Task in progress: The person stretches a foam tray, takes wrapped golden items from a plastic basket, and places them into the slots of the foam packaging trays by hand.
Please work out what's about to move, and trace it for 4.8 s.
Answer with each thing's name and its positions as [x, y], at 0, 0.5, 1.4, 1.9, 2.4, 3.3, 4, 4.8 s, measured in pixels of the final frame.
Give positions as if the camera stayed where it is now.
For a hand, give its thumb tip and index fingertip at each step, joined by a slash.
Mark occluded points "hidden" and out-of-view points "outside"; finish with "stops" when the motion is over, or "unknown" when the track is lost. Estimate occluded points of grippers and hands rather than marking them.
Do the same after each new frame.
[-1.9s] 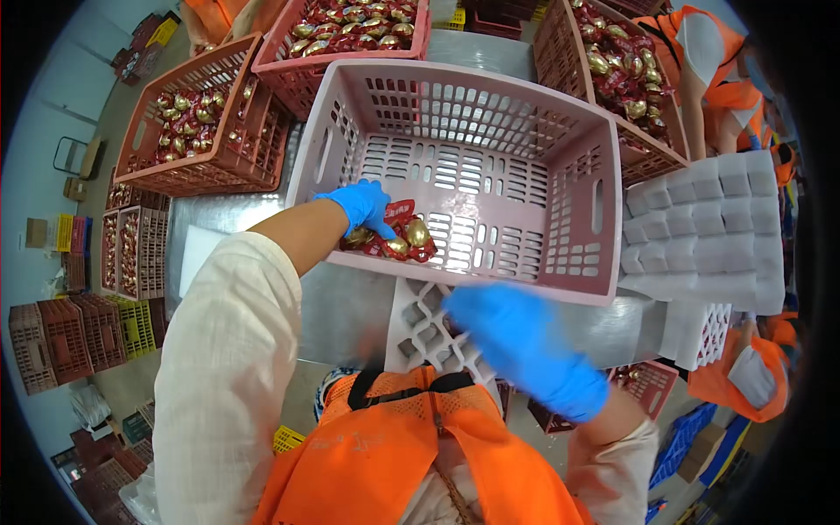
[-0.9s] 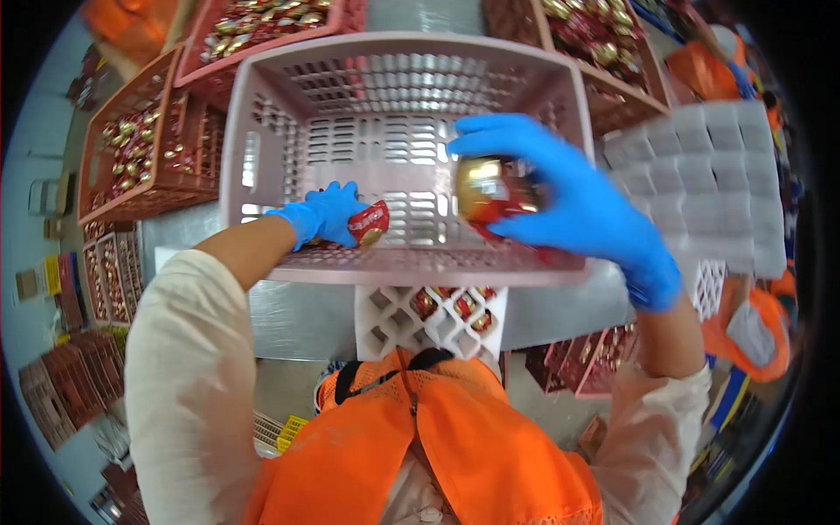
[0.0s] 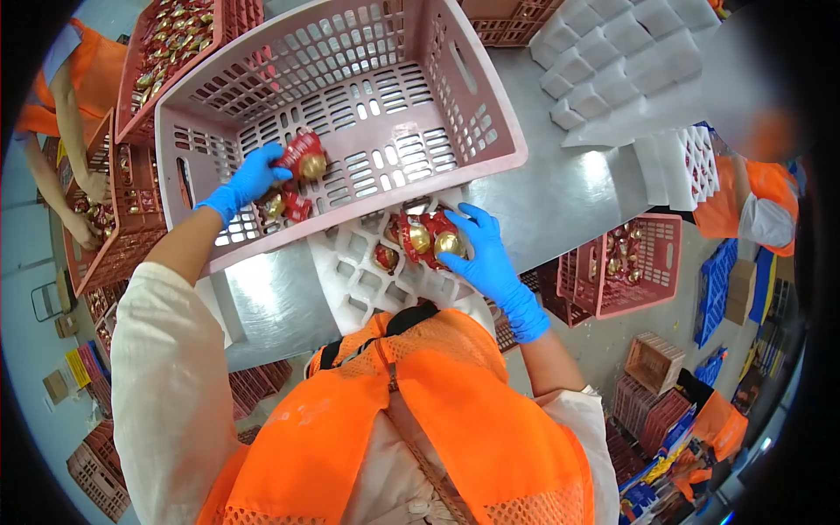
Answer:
golden egg in red wrapper: [449, 244] [467, 242] [445, 265] [447, 260] hidden hidden hidden hidden
golden egg in red wrapper: [308, 163] [212, 280] [335, 271] [353, 321] [420, 340] [420, 278] [408, 274] [414, 270]
golden egg in red wrapper: [278, 206] [267, 324] [349, 317] [360, 375] [377, 381] [369, 368] [323, 361] [329, 345]
left hand: [285, 176]/[288, 155] [224, 312]/[214, 267] [334, 304]/[330, 284] [339, 355]/[342, 309] [378, 362]/[395, 329] [360, 332]/[377, 316] [309, 352]/[315, 321] [311, 341]/[323, 305]
right hand: [446, 256]/[454, 208] [459, 262]/[476, 212] [426, 309]/[427, 286] [440, 294]/[430, 281] [418, 382]/[382, 331] [423, 311]/[418, 268] [405, 284]/[404, 275] [411, 269]/[413, 264]

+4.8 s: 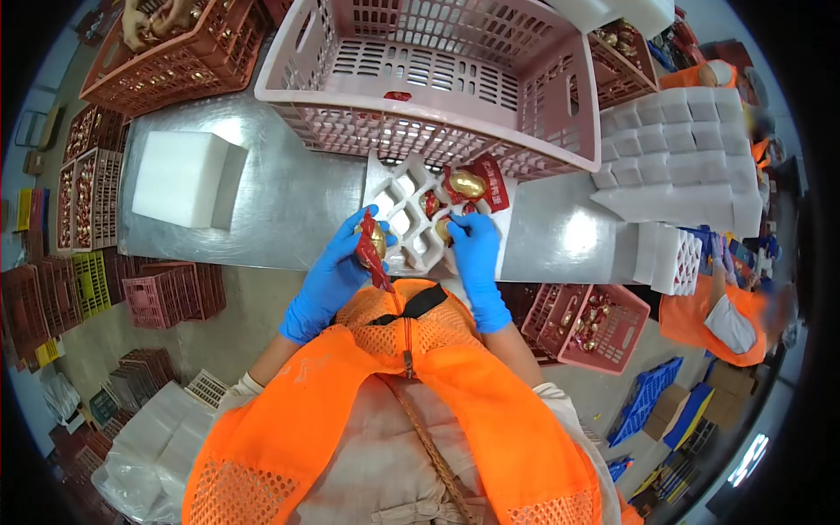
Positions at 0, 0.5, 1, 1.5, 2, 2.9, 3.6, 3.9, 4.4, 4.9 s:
golden egg in red wrapper: [470, 184] [470, 184] [470, 184] [470, 184] [470, 184] [470, 184] [470, 184] [470, 184] [469, 184] [449, 217]
golden egg in red wrapper: [373, 243] [362, 249] [405, 246] [408, 263] [415, 266] [443, 233] [424, 249] [417, 254] [424, 249] [424, 249]
left hand: [353, 231]/[371, 209] [354, 253]/[363, 218] [393, 244]/[400, 227] [408, 254]/[407, 249] [412, 258]/[421, 244] [359, 227]/[362, 212] [363, 227]/[365, 213] [362, 224]/[367, 212] [417, 216]/[415, 202] [457, 221]/[457, 195]
right hand: [451, 226]/[455, 221] [447, 232]/[444, 227] [418, 255]/[429, 208] [440, 299]/[440, 297] [413, 289]/[417, 245] [430, 243]/[446, 239] [425, 262]/[433, 247] [423, 251]/[421, 244] [499, 186]/[510, 172] [484, 218]/[475, 194]

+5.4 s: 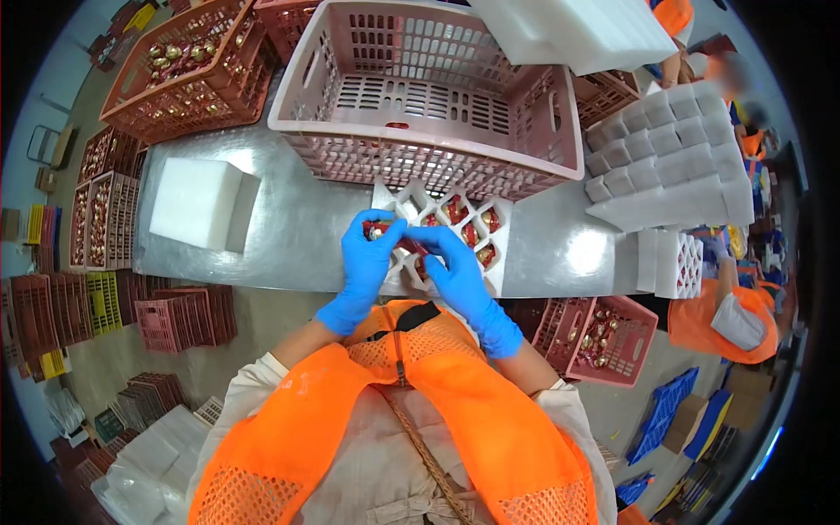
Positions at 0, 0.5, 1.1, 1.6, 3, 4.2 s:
golden egg in red wrapper: [387, 232] [421, 190] [409, 199] hidden [412, 201] [412, 201]
golden egg in red wrapper: [394, 126] [394, 126] [394, 126] [388, 139] [410, 246] [425, 267]
left hand: [405, 226]/[399, 221] [367, 195]/[381, 179] [368, 160]/[379, 141] [394, 161]/[383, 138] [413, 253]/[402, 220] [423, 282]/[423, 245]
right hand: [415, 263]/[411, 235] [412, 206]/[423, 174] [417, 202]/[415, 188] [413, 208]/[415, 203] [408, 289]/[421, 205] [439, 265]/[432, 245]

